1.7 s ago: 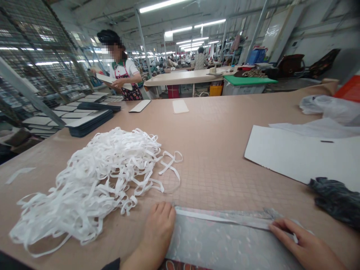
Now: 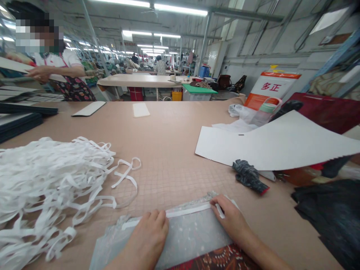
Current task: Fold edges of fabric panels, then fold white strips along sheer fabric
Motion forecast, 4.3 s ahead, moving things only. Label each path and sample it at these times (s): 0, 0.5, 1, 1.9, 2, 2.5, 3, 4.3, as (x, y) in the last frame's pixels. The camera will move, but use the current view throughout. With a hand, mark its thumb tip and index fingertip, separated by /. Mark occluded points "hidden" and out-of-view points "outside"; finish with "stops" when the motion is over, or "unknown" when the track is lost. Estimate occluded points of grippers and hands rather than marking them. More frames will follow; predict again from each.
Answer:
white fabric strip: (177, 214) (185, 210) (184, 209) (167, 212) (167, 212) (181, 210) stops
left hand: (160, 229)/(168, 223) (178, 224)/(187, 214) (176, 227)/(185, 220) (191, 219)/(199, 213) (192, 221)/(199, 215) unknown
right hand: (214, 207)/(212, 208) (225, 206)/(224, 208) (232, 201)/(227, 197) (231, 202)/(223, 197) (219, 212)/(210, 206) (235, 215)/(224, 207) (233, 205)/(223, 203) (236, 200)/(231, 201)

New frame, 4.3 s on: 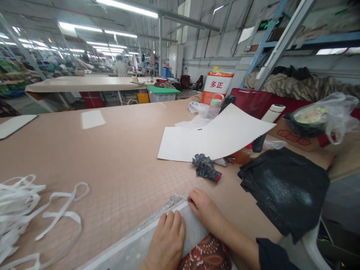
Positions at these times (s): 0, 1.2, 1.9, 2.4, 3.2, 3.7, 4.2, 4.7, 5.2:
left hand: (178, 231)/(183, 218) (171, 233)/(176, 220) outside (102, 262)/(107, 257) (184, 207)/(182, 207) (184, 210)/(188, 202) (184, 212)/(188, 202) (184, 210)/(187, 202) (181, 208)/(184, 204)
right hand: (193, 202)/(189, 205) (193, 201)/(184, 198) (197, 220)/(187, 214) (196, 208)/(192, 209) (194, 201)/(188, 192) (193, 199)/(188, 193) (190, 195)/(189, 197) (188, 193)/(186, 193) (191, 192)/(186, 192)

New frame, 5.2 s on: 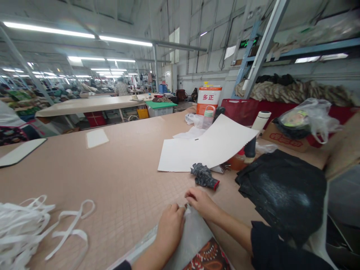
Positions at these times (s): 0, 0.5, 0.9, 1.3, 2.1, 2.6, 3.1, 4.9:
patterned fabric panel with sheer grey edge: (189, 240) (185, 249) (171, 252) (163, 261) outside outside (159, 268) hidden
white fabric strip: (147, 245) (140, 247) (112, 267) outside hidden hidden hidden hidden
left hand: (181, 216)/(184, 213) (181, 226)/(184, 221) (152, 249)/(156, 249) (134, 263)/(137, 267) outside outside outside unknown
right hand: (189, 199)/(186, 200) (188, 221)/(182, 218) (190, 228)/(181, 223) (176, 222)/(168, 220) (144, 263)/(134, 268) outside outside unknown

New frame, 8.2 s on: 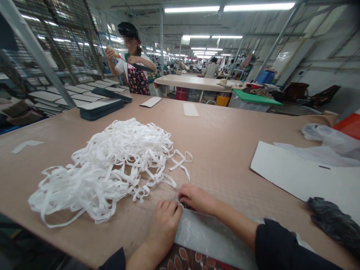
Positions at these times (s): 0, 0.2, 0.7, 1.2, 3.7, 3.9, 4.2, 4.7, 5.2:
patterned fabric panel with sheer grey edge: (207, 240) (207, 240) (207, 238) (206, 238) (249, 258) (240, 248) (233, 243) stops
white fabric strip: hidden hidden hidden hidden hidden hidden (190, 170) (215, 177) (233, 187)
white fabric strip: hidden hidden hidden hidden hidden hidden (186, 156) (194, 164) (195, 167)
left hand: (180, 213)/(182, 210) (179, 213)/(184, 206) (179, 213)/(183, 207) (178, 209)/(185, 206) (213, 229)/(220, 219) (189, 219)/(191, 214) (180, 196)/(187, 186) (158, 178)/(163, 179) (215, 195)/(227, 190)
right hand: (182, 200)/(180, 202) (182, 200)/(180, 202) (183, 199)/(181, 201) (188, 197)/(183, 198) (289, 258)/(270, 239) (295, 236)/(289, 238) (212, 197)/(208, 197) (228, 188)/(225, 193) (244, 206)/(240, 211)

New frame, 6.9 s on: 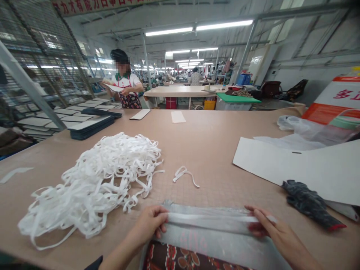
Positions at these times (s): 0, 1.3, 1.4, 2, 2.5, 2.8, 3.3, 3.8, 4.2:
white fabric strip: (211, 218) (213, 208) (214, 207) (217, 207) (219, 206) (220, 206) (214, 205) (212, 203) (207, 204)
left hand: (171, 214)/(169, 217) (170, 204)/(172, 203) (170, 206)/(175, 206) (176, 212)/(194, 207) (193, 211)/(208, 210) (211, 208)/(218, 213) (230, 218)/(237, 215) (227, 215)/(237, 213) (228, 218)/(235, 219)
right hand: (255, 211)/(247, 210) (256, 216)/(256, 218) (257, 213)/(256, 216) (260, 212)/(256, 214) (261, 212)/(257, 213) (262, 212)/(257, 214) (281, 215)/(276, 213) (282, 215)/(276, 211) (258, 223)/(247, 214)

